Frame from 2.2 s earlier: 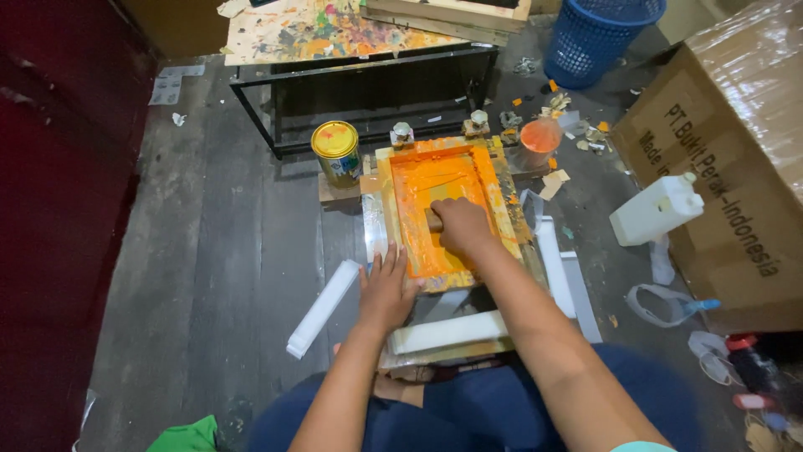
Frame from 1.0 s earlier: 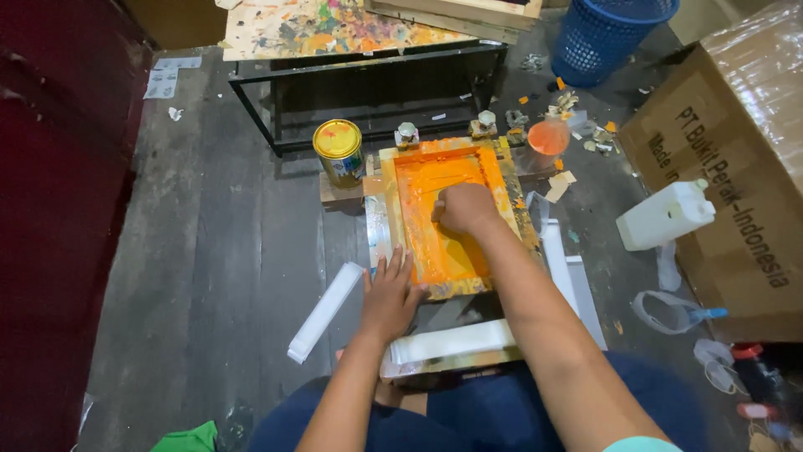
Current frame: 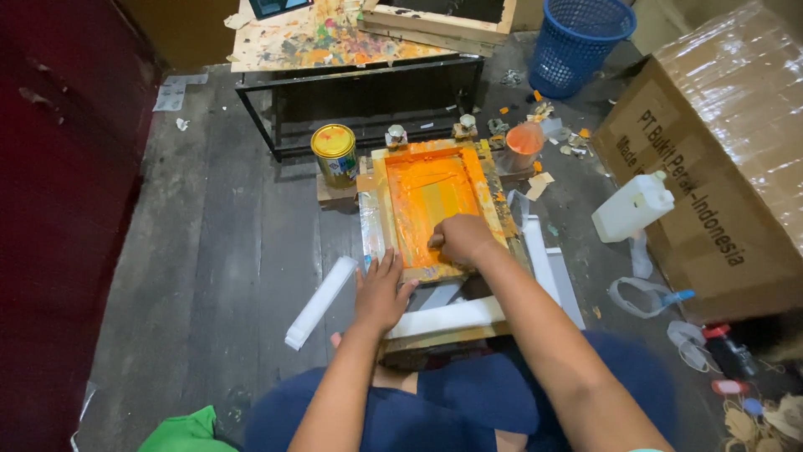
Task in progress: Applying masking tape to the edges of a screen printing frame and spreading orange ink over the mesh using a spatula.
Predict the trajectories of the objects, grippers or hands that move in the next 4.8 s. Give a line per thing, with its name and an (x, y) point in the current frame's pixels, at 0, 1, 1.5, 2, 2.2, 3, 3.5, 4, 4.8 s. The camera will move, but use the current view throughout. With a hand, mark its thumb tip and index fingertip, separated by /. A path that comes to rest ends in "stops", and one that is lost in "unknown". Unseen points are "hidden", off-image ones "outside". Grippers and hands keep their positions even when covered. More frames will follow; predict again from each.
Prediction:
wooden squeegee: (444, 240) (448, 255) (447, 235) (441, 222) (445, 236) (445, 225) (441, 225) (451, 262) (439, 220)
left hand: (417, 280)/(400, 256) (416, 284)/(402, 262) (418, 282)/(400, 259) (417, 277)/(402, 250) (418, 281)/(402, 255) (419, 283)/(402, 257) (419, 281)/(401, 253) (422, 296)/(402, 266) (420, 282)/(402, 252)
right hand: (450, 251)/(441, 247) (455, 269)/(443, 251) (448, 242)/(444, 238) (448, 231)/(439, 222) (451, 256)/(439, 230) (450, 236)/(445, 225) (448, 231)/(441, 229) (462, 272)/(446, 256) (444, 220)/(445, 225)

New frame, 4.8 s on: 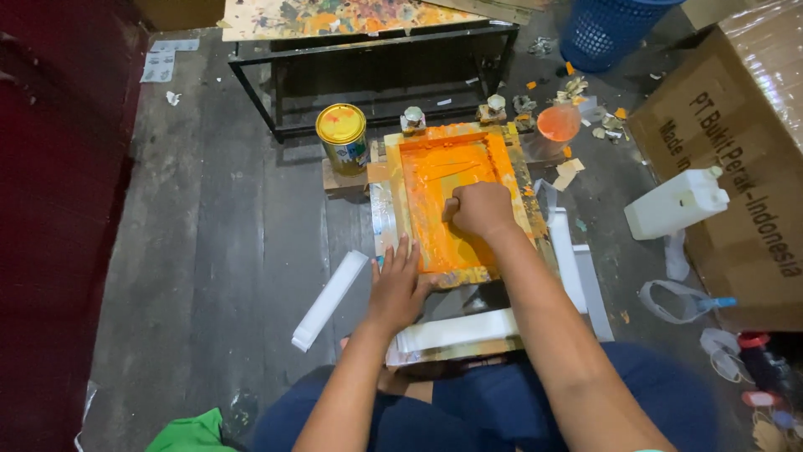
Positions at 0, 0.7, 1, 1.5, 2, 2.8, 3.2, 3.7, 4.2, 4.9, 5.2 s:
wooden squeegee: (457, 208) (467, 249) (471, 240) (460, 194) (465, 232) (458, 201) (460, 212) (467, 251) (457, 201) (464, 250) (467, 246)
right hand: (462, 209)/(463, 214) (473, 261)/(465, 244) (475, 247)/(472, 245) (463, 194)/(463, 202) (467, 249)/(465, 237) (457, 204)/(459, 211) (462, 215)/(462, 218) (466, 259)/(465, 251) (459, 208)/(456, 211) (467, 255)/(465, 254) (468, 257)/(465, 251)

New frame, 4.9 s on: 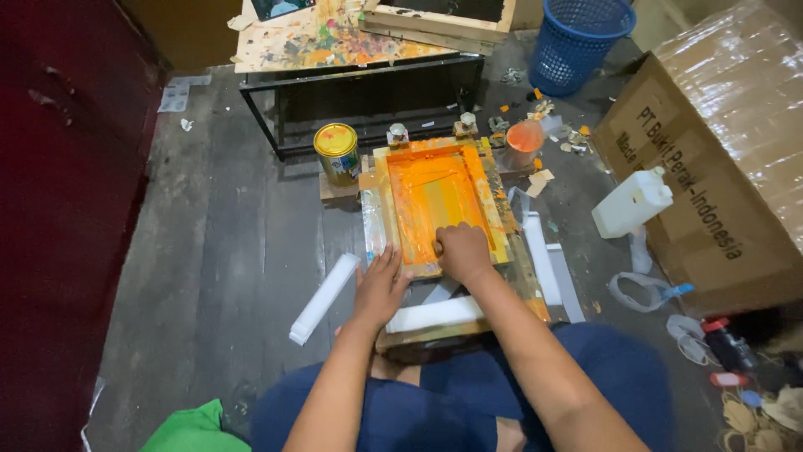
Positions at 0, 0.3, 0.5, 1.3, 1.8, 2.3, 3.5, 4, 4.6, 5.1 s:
wooden squeegee: (444, 247) (447, 244) (443, 222) (445, 236) (445, 230) (437, 212) (436, 211) (440, 227) (446, 234) (436, 213)
right hand: (447, 252)/(445, 251) (448, 254)/(445, 249) (442, 232)/(444, 230) (449, 248)/(447, 244) (449, 236)/(448, 242) (441, 216)/(437, 216) (438, 212)/(435, 215) (444, 236)/(439, 237) (447, 238)/(446, 244) (437, 213)/(435, 216)

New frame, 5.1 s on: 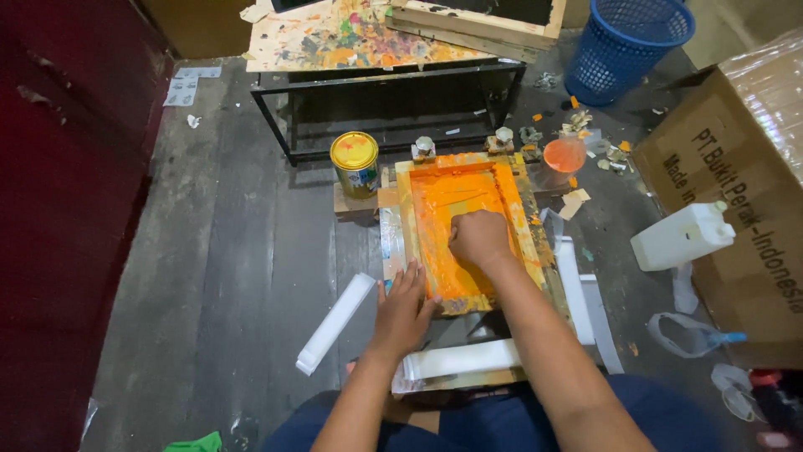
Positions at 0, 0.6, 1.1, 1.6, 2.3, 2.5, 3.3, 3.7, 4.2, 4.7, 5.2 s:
wooden squeegee: (459, 232) (471, 280) (462, 232) (462, 243) (467, 260) (464, 236) (489, 275) (527, 274) (516, 277) (518, 278) (523, 267)
left hand: (442, 297)/(423, 268) (439, 305)/(423, 277) (440, 300)/(424, 271) (442, 301)/(426, 270) (441, 307)/(425, 280) (439, 299)/(424, 273) (435, 303)/(420, 281) (418, 294)/(405, 281) (414, 298)/(405, 283) (416, 298)/(405, 287) (468, 327)/(451, 337)
right hand: (461, 233)/(458, 235) (471, 284)/(468, 283) (461, 233)/(465, 238) (466, 247)/(464, 250) (468, 264)/(467, 265) (465, 237)/(465, 243) (494, 294)/(475, 278) (543, 289)/(512, 256) (503, 305)/(503, 258) (502, 305)/(500, 260) (503, 304)/(494, 275)

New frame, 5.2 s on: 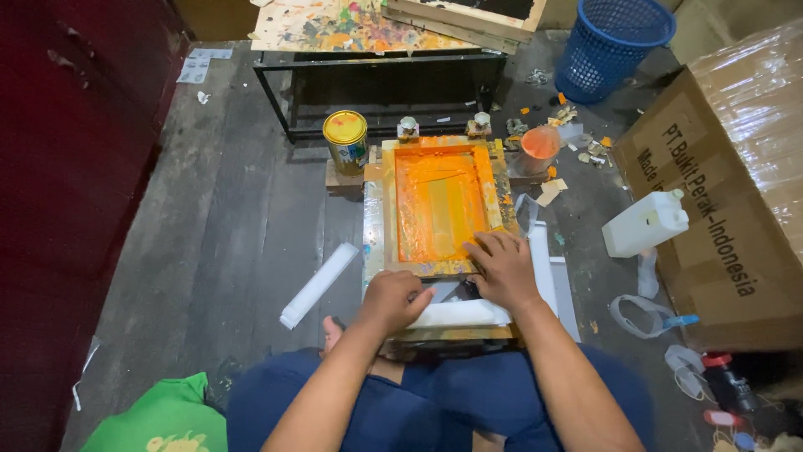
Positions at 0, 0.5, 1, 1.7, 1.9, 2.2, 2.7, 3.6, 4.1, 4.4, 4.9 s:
wooden squeegee: (493, 242) (492, 236) (496, 228) (499, 222) (499, 224) (498, 223) (499, 225) (495, 232) (495, 245) stops
translucent plastic strip: hidden hidden hidden hidden hidden hidden hidden (439, 280) (437, 272) (441, 271) (453, 258)
left hand: (433, 289)/(417, 299) (441, 305)/(436, 300) (451, 309)/(443, 279) (451, 312)/(445, 293) (451, 311)/(444, 293) (453, 316)/(445, 297) (457, 325)/(445, 296) (408, 279)/(424, 269) (402, 269)/(400, 253) (403, 269)/(400, 251) (398, 265)/(394, 245)
right hand: (473, 277)/(464, 248) (473, 269)/(467, 249) (473, 258)/(470, 247) (476, 254)/(474, 242) (475, 255)/(474, 244) (475, 255)/(474, 245) (476, 257)/(474, 246) (477, 266)/(478, 247) (474, 277)/(472, 251) (468, 283)/(466, 242) (452, 299)/(474, 278)

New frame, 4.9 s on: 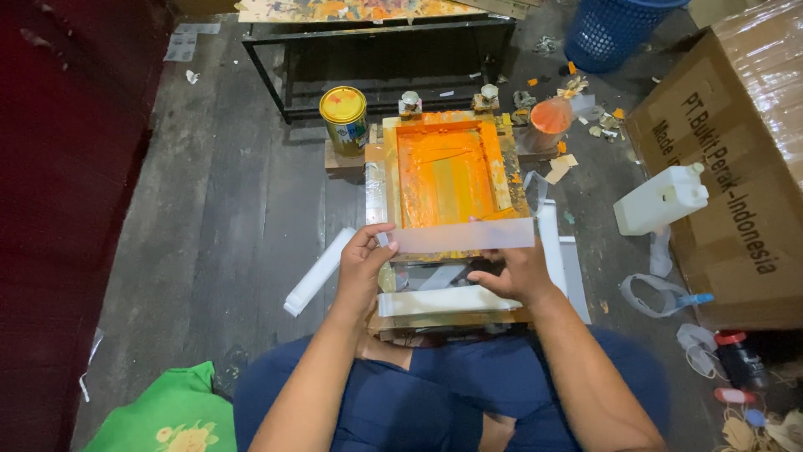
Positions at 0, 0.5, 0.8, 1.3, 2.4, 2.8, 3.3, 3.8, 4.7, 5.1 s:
translucent plastic strip: (459, 236) (493, 275) (496, 279) (498, 272) (436, 254) (430, 238) (427, 229) (431, 234) (391, 255) (402, 254)
left hand: (401, 244)/(396, 224) (424, 266)/(422, 248) (436, 275)/(436, 261) (432, 269)/(430, 259) (377, 253)/(388, 236) (371, 244)/(375, 220) (371, 234)/(370, 221) (372, 233)/(371, 225) (431, 257)/(433, 236) (428, 256)/(428, 241)
right hand: (459, 278)/(480, 256) (442, 283)/(430, 239) (441, 280)/(425, 244) (456, 269)/(437, 242) (464, 258)/(446, 240) (465, 244)/(463, 237) (488, 224)/(477, 216) (488, 231)/(484, 221) (454, 264)/(453, 250) (462, 256)/(464, 247)

